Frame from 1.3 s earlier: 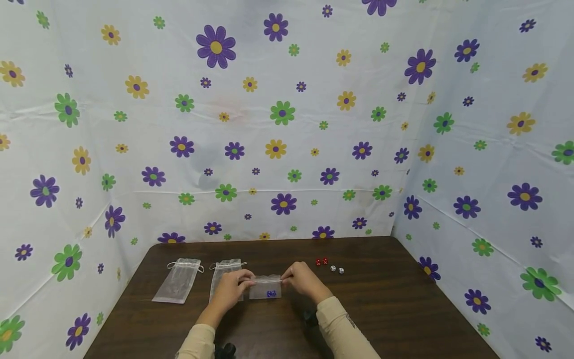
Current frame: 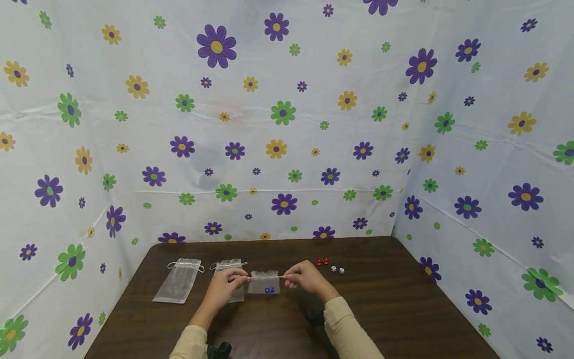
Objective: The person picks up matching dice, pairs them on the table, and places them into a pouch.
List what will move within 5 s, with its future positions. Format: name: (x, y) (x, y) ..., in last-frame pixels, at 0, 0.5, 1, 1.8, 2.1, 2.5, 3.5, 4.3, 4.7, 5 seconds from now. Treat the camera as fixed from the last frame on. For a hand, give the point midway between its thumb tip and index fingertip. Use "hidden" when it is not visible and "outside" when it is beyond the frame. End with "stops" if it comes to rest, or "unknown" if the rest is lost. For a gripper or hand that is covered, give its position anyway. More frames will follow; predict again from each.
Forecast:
right hand: (285, 281) (285, 279) (287, 278) (290, 278) (291, 278) (291, 278) (293, 277) (294, 276) stops

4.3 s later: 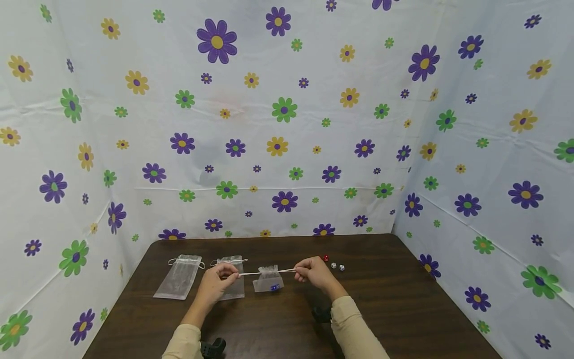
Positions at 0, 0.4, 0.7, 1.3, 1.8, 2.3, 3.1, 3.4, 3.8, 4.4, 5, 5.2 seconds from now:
sheer drawstring pouch with blue dice: (268, 279) (268, 280) (269, 277) (273, 280) (276, 283) (277, 277) (274, 268) stops
empty sheer drawstring pouch: (232, 284) (232, 284) (232, 284) (232, 284) (232, 284) (232, 284) (232, 284) (232, 284) (232, 284) (232, 284) (232, 284) (226, 274)
left hand: (236, 277) (235, 277) (236, 274) (237, 270) (242, 270) (244, 270) (240, 267) (232, 269) (215, 271) (208, 285) stops
right hand: (295, 273) (295, 272) (296, 269) (300, 267) (302, 265) (300, 267) (298, 268) (288, 269) (267, 268) (241, 275) stops

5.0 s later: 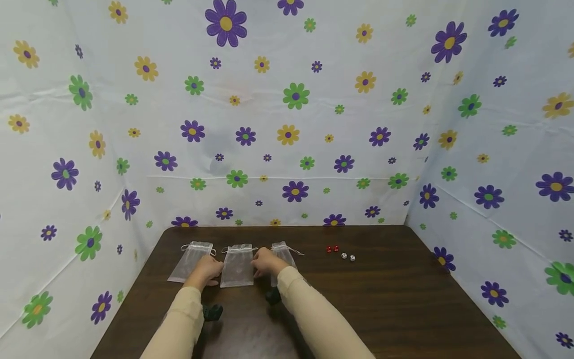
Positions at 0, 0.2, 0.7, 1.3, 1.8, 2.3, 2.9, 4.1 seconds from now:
left hand: (217, 272) (218, 269) (219, 271) (223, 269) (224, 261) (224, 259) (226, 278) (225, 263)
right hand: (250, 269) (250, 267) (245, 272) (245, 266) (249, 257) (251, 260) (253, 275) (253, 277)

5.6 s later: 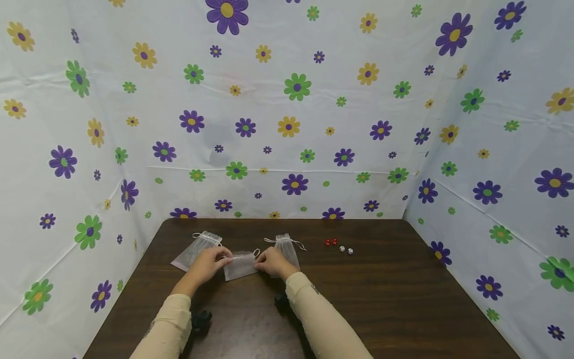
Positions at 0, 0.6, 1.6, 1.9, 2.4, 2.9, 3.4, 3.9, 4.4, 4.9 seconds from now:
right hand: (253, 270) (252, 272) (285, 242) (303, 236) (326, 237) (339, 247) (339, 247) (341, 250) (334, 250) (330, 255)

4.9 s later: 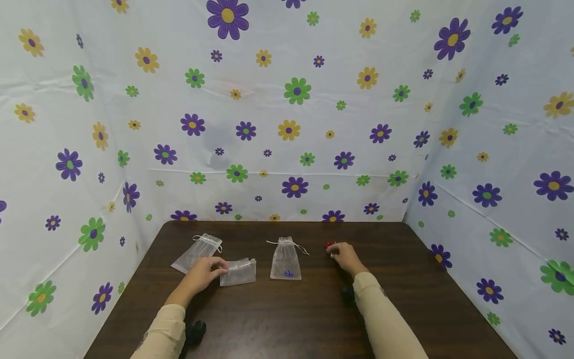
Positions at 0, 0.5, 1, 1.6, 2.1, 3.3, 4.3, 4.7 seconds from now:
white die: (333, 255) (333, 255) (329, 257) (313, 258) stops
right hand: (330, 257) (331, 257) (326, 258) (310, 260) (308, 263) (348, 246) (348, 253) (344, 251)

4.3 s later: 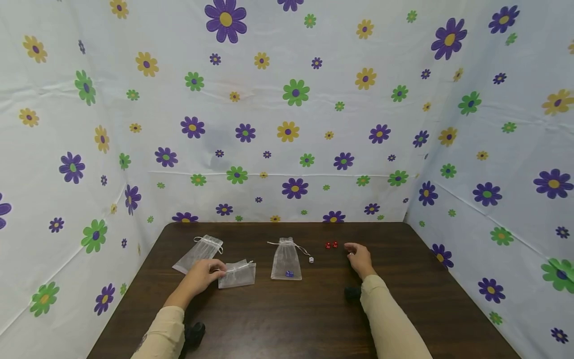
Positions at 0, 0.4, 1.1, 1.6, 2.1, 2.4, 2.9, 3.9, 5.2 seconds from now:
white die: (351, 253) (348, 253) (330, 254) (318, 257) (315, 259) (313, 259) (312, 259) (311, 259) hidden
right hand: (349, 253) (344, 251) (324, 251) (313, 257) (307, 261) (307, 262) (305, 262) stops

